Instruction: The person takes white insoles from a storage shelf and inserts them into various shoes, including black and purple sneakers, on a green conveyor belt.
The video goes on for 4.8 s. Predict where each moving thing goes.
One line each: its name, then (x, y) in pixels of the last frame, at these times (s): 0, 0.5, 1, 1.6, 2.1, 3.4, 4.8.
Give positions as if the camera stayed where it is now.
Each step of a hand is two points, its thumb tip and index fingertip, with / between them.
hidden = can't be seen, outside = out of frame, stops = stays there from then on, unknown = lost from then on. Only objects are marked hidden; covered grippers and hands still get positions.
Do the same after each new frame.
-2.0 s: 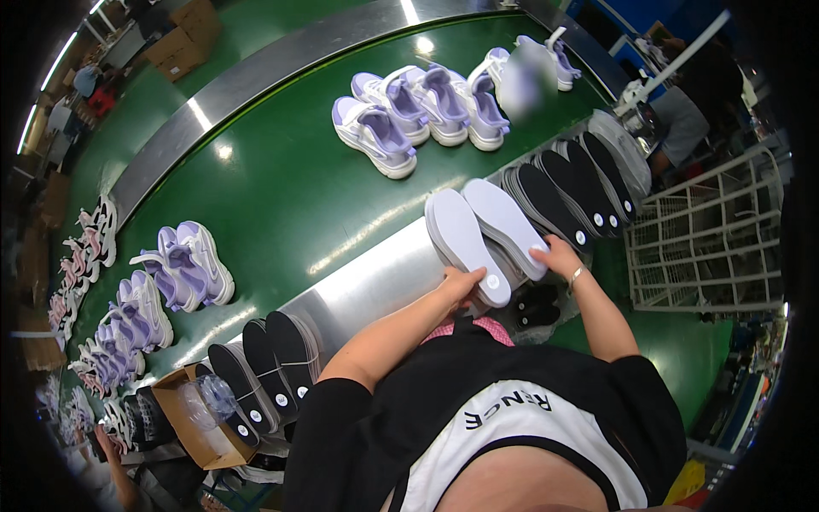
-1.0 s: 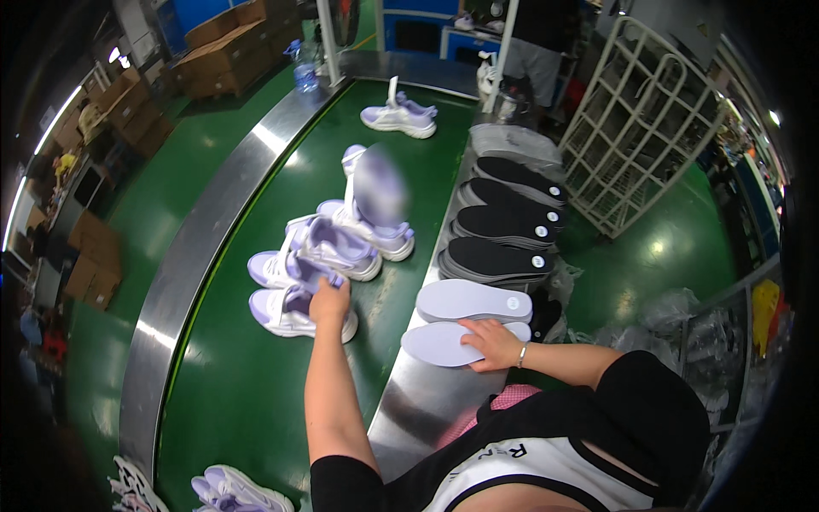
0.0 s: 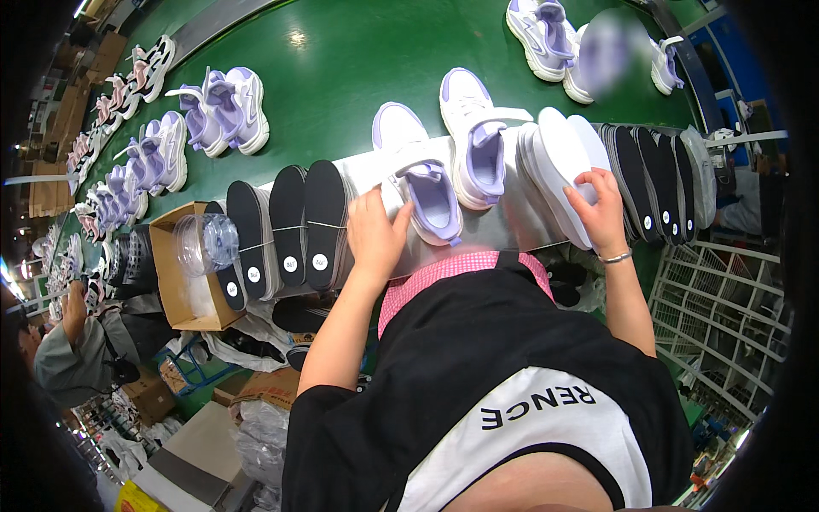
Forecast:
white and purple sneaker: (473, 138) (473, 138) (473, 138) (473, 138) (473, 138) (496, 166) (498, 165)
white insole: (569, 166) (457, 196) (458, 194) hidden hidden hidden hidden
white insole: (592, 151) (592, 151) (592, 151) (592, 151) (592, 151) (594, 157) (520, 179)
left hand: (413, 203)/(394, 184) (424, 144)/(420, 141) (427, 146)/(415, 146) (444, 164)/(422, 150) (444, 166)/(422, 148) (500, 158)/(481, 133) (491, 140)/(484, 139)
right hand: (571, 192)/(580, 182) (474, 218)/(476, 213) (480, 230)/(488, 215) (441, 203)/(439, 195) (453, 207)/(454, 199) (590, 183)/(601, 177) (522, 206)/(525, 204)

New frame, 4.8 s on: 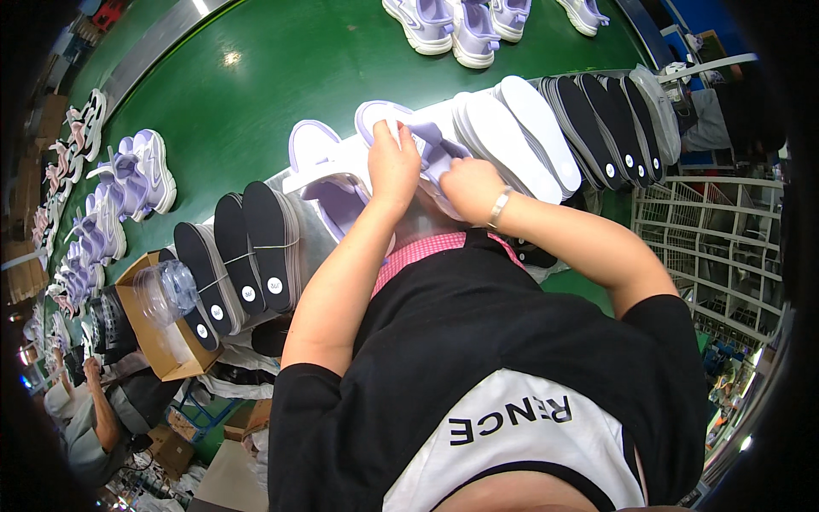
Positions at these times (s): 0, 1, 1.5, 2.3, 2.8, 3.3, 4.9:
white and purple sneaker: (330, 179) (330, 179) (330, 179) (324, 174) (213, 97) (205, 139) (205, 139)
white and purple sneaker: (417, 154) (419, 160) (422, 161) (383, 158) (265, 78) (247, 111) (247, 111)
white and purple sneaker: (420, 23) (420, 23) (420, 23) (420, 23) (420, 23) (348, 57) (348, 168)
white and purple sneaker: (473, 32) (473, 32) (473, 32) (473, 32) (438, 17) (438, 61) (435, 139)
white insole: (442, 166) (445, 174) (447, 178) (401, 161) (251, 71) hidden hidden
white insole: (511, 145) (511, 145) (511, 145) (511, 145) (511, 145) (511, 145) (381, 179)
left hand: (404, 129)/(397, 129) (404, 131)/(397, 129) (396, 144)/(393, 143) (394, 199)/(342, 174) (257, 97)/(217, 82) (374, 116)/(349, 116) (365, 144)/(348, 131)
right hand: (454, 192)/(458, 187) (474, 212)/(474, 201) (476, 184)/(462, 166) (417, 235)/(418, 222) (431, 50)/(427, 22) (415, 61)/(412, 46) (396, 195)/(399, 187)

